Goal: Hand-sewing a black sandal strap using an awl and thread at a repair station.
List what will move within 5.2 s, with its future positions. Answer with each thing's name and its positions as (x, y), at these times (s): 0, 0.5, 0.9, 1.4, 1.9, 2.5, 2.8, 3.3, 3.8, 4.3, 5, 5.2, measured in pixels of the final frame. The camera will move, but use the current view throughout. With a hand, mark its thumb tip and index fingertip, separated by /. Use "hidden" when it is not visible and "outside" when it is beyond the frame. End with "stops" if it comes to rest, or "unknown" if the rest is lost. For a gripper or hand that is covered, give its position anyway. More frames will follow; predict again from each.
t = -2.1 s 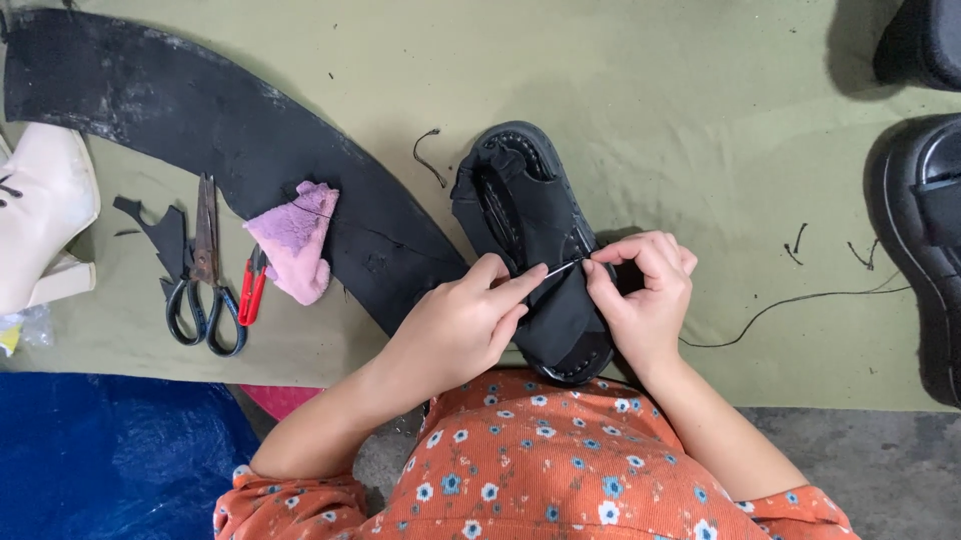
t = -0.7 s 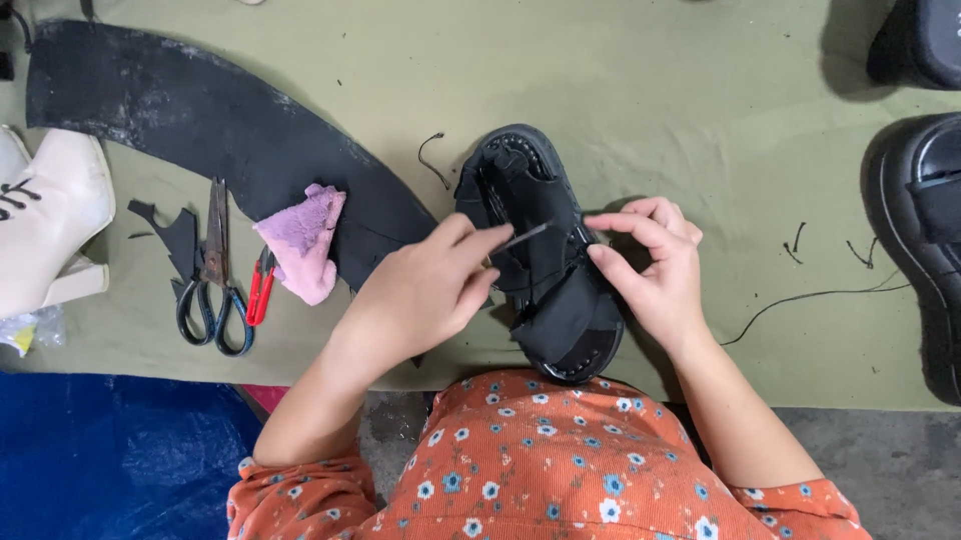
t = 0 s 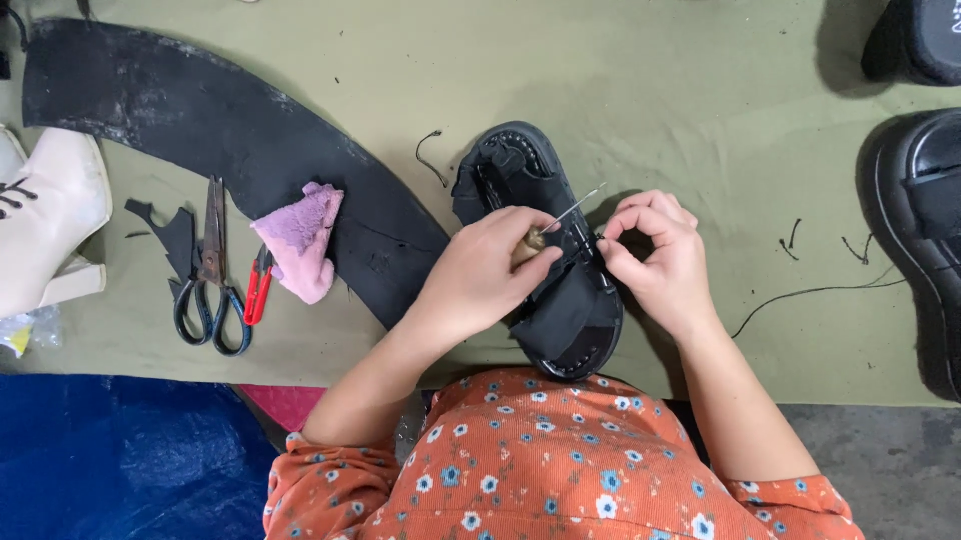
black strappy sandal: (538, 251) (539, 249) (548, 250) (543, 264) (543, 264) (546, 273) (553, 266) (550, 274) (546, 260) (565, 246) (561, 237) (560, 238)
wooden-handled sewing awl: (535, 239) (576, 242) (454, 195) (5, 397) (436, 305) (547, 240) (583, 194) (570, 226) (539, 287) (579, 257) (569, 261) (570, 261)
long black sewing thread: (769, 303) (772, 303) (784, 306) (664, 328) (771, 332) (747, 283) (655, 277) (660, 289) (648, 284) (743, 270) (716, 302) (720, 316)
left hand: (549, 252)/(555, 227) (579, 249)/(577, 246) (492, 222)/(503, 203) outside (463, 294)/(471, 279) (561, 241)/(562, 212) (577, 202)/(558, 203) (564, 212)/(571, 211) (537, 283)/(537, 278) (614, 283)/(592, 285) (601, 280)/(568, 274) (602, 279)/(569, 274)
right hand: (599, 245)/(607, 243) (601, 251)/(609, 248) (589, 263)/(596, 238) (693, 274)/(686, 270) (627, 271)/(622, 246) (691, 256)/(674, 273) (755, 265)/(742, 287) (768, 282)/(749, 303) (637, 295)/(654, 303) (694, 289)/(684, 323) (915, 315)/(907, 356) (937, 333)/(922, 376)

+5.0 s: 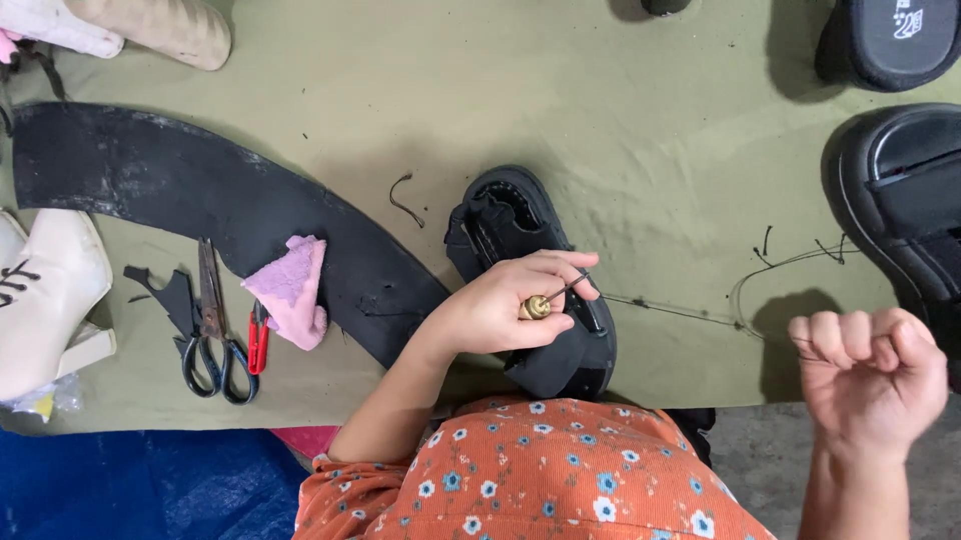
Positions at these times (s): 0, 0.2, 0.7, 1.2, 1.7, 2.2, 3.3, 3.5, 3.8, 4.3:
black strappy sandal: (533, 273) (532, 274) (532, 272) (533, 275) (512, 284) (499, 294) (582, 260) (582, 260) (558, 263) (523, 272)
wooden-handled sewing awl: (536, 306) (537, 306) (529, 320) (501, 333) (420, 309) (405, 334) (189, 374) (170, 344) (347, 297) (529, 323)
long black sewing thread: (698, 314) (705, 325) (730, 306) (646, 226) (683, 272) (699, 266) (681, 267) (736, 241) (741, 259) (741, 259)
left hand: (570, 321)/(536, 320) (571, 320)/(537, 320) (565, 336)/(539, 338) (550, 364)/(521, 360) (437, 339)/(445, 341) (421, 366)/(431, 368) (144, 378)/(185, 388) (132, 312)/(178, 322) (365, 319)/(359, 266) (530, 342)/(540, 293)
right hand: (880, 329)/(877, 369) (905, 344)/(897, 386) (864, 315)/(853, 343) (626, 286)/(600, 244) (594, 296)/(599, 320) (628, 247)/(625, 289) unknown

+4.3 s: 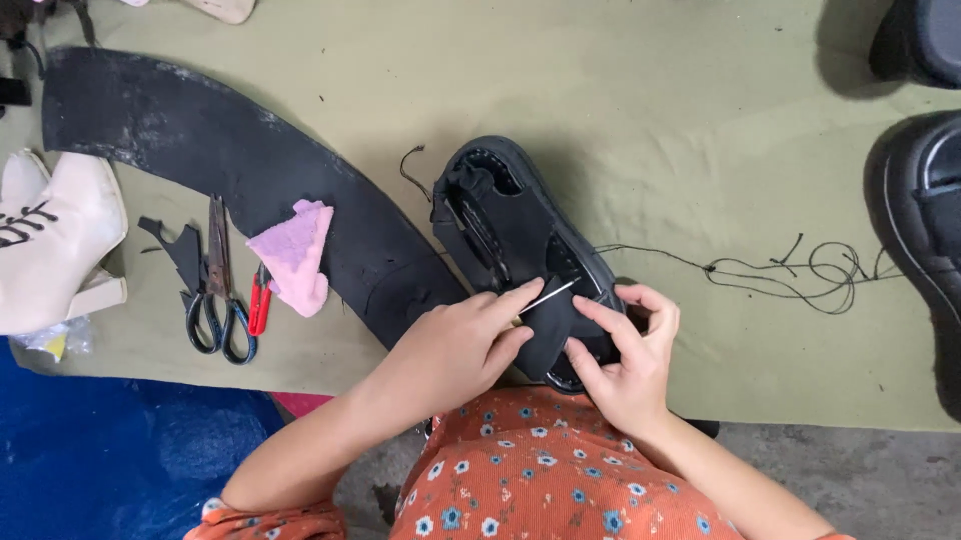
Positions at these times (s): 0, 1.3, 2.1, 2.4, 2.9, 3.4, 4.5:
black strappy sandal: (526, 260) (522, 249) (521, 250) (521, 251) (520, 252) (522, 240) (537, 222)
wooden-handled sewing awl: (524, 310) (532, 296) (541, 289) (535, 295) (536, 296) (544, 290) (558, 261)
left hand: (522, 331)/(538, 281) (518, 319)/(534, 277) (499, 328)/(534, 276) (482, 342)/(524, 267) (496, 329)/(522, 277) (506, 324)/(510, 302) (515, 281)/(522, 261)
right hand: (567, 338)/(579, 300) (565, 330)/(576, 295) (565, 330)/(573, 296) (565, 329)/(573, 296) (565, 329)/(575, 294) (559, 333)/(573, 296) (557, 321)/(574, 285)

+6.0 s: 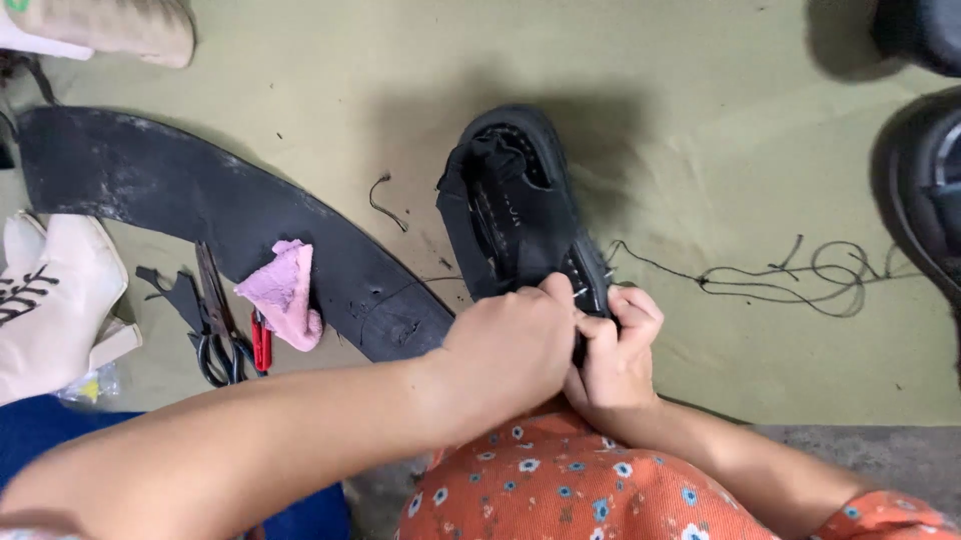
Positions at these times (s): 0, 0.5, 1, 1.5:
black strappy sandal: (521, 240) (504, 330) (487, 343) (480, 342)
wooden-handled sewing awl: (575, 297) (490, 388) (475, 398) (475, 398)
long black sewing thread: (758, 285) (758, 285) (612, 309) (599, 326)
left hand: (546, 319)/(542, 312) (494, 408)/(477, 396) (474, 414)/(456, 403) (475, 413)/(456, 403)
right hand: (560, 343)/(581, 320) (602, 364)/(579, 316) (597, 357)/(575, 356) (560, 377)/(557, 365)

